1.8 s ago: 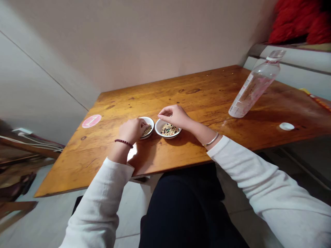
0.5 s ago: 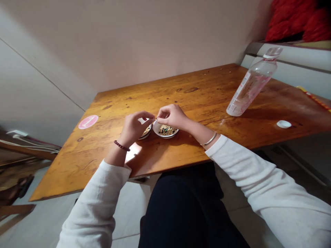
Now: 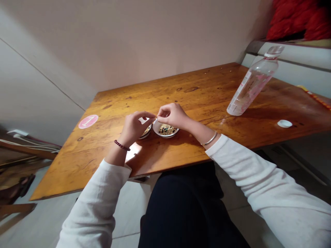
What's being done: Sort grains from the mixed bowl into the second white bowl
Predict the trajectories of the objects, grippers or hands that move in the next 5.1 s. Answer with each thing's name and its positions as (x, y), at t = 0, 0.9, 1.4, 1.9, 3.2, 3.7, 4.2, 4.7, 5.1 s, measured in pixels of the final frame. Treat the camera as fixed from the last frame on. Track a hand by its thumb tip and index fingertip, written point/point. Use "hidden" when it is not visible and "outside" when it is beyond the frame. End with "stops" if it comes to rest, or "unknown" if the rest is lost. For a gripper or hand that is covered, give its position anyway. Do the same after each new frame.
left hand: (155, 119)/(154, 118) (153, 117)/(154, 118) (146, 115)/(144, 112) (146, 126)/(145, 126) (155, 119)/(154, 118) (155, 119)/(154, 119) (154, 118)/(149, 120) (155, 117)/(154, 118) (155, 117)/(154, 119)
right hand: (158, 119)/(158, 119) (155, 125)/(153, 118) (154, 118)/(154, 119) stops

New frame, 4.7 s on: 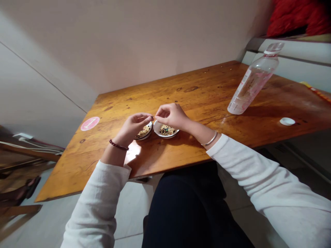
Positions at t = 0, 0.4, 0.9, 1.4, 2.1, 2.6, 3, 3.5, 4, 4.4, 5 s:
left hand: (155, 118)/(154, 119) (155, 117)/(155, 119) (153, 116)/(153, 119) (153, 115)/(154, 120) (152, 115)/(154, 120) (152, 115)/(155, 120) (153, 115)/(155, 120) (155, 116)/(154, 119) (153, 114)/(150, 116) (153, 115)/(152, 117) (149, 125)/(147, 126)
right hand: (156, 119)/(156, 118) (156, 119)/(156, 119) (155, 119)/(156, 118) (154, 119)/(156, 118) (153, 119)/(156, 118) (153, 118)/(156, 118) (154, 118)/(156, 118) (153, 118)/(154, 114) (154, 119)/(153, 113) (154, 117)/(154, 118) (156, 115)/(156, 115)

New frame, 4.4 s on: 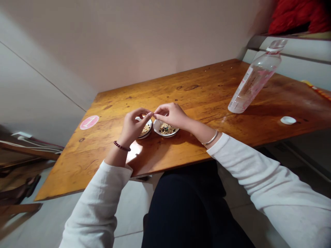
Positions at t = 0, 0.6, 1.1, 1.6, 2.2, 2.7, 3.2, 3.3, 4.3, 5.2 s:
left hand: (153, 113)/(152, 116) (148, 124)/(146, 125) (148, 125)/(147, 125) (154, 116)/(152, 117) (155, 116)/(153, 116) (156, 116)/(152, 114) (157, 117)/(152, 116) (156, 117)/(152, 116) (156, 117)/(152, 116) (152, 113)/(150, 114)
right hand: (153, 116)/(154, 116) (156, 114)/(156, 114) (156, 113)/(157, 114) (156, 116)/(156, 116) (156, 116)/(157, 116) (156, 115)/(157, 116) (156, 116)/(157, 117) (156, 116)/(157, 117) (155, 117)/(155, 117) (153, 109)/(153, 112)

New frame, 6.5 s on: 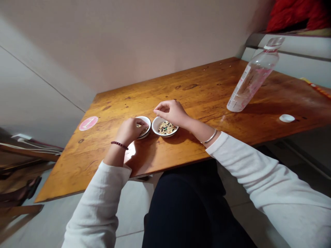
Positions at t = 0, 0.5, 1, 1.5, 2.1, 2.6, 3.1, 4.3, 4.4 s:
left hand: (146, 126)/(145, 127) (146, 127)/(142, 129) (145, 120)/(145, 119) (152, 119)/(151, 119) (144, 121)/(145, 121) (152, 119)/(152, 118) stops
right hand: (154, 112)/(155, 112) (154, 113)/(155, 114) (155, 115)/(155, 115) (155, 119)/(154, 118) stops

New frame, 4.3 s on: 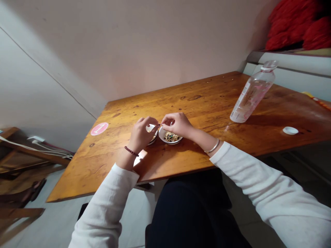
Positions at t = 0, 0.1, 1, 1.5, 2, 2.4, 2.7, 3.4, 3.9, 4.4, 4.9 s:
left hand: (158, 126)/(157, 124) (158, 126)/(157, 124) (159, 125)/(159, 125) (158, 124)/(157, 125) (158, 124)/(158, 125) (159, 125)/(158, 125) (154, 123)/(153, 124) (153, 135)/(153, 135) (149, 131)/(147, 132) (150, 131)/(149, 132) (158, 124)/(155, 122)

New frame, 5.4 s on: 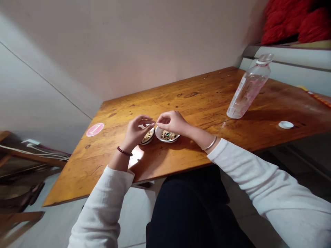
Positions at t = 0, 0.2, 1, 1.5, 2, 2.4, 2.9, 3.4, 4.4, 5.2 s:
left hand: (157, 124)/(151, 121) (157, 125)/(151, 122) (155, 123)/(151, 121) (142, 126)/(141, 127) (143, 131)/(141, 133) (143, 131)/(144, 131) (143, 129)/(143, 131) (154, 122)/(153, 122) stops

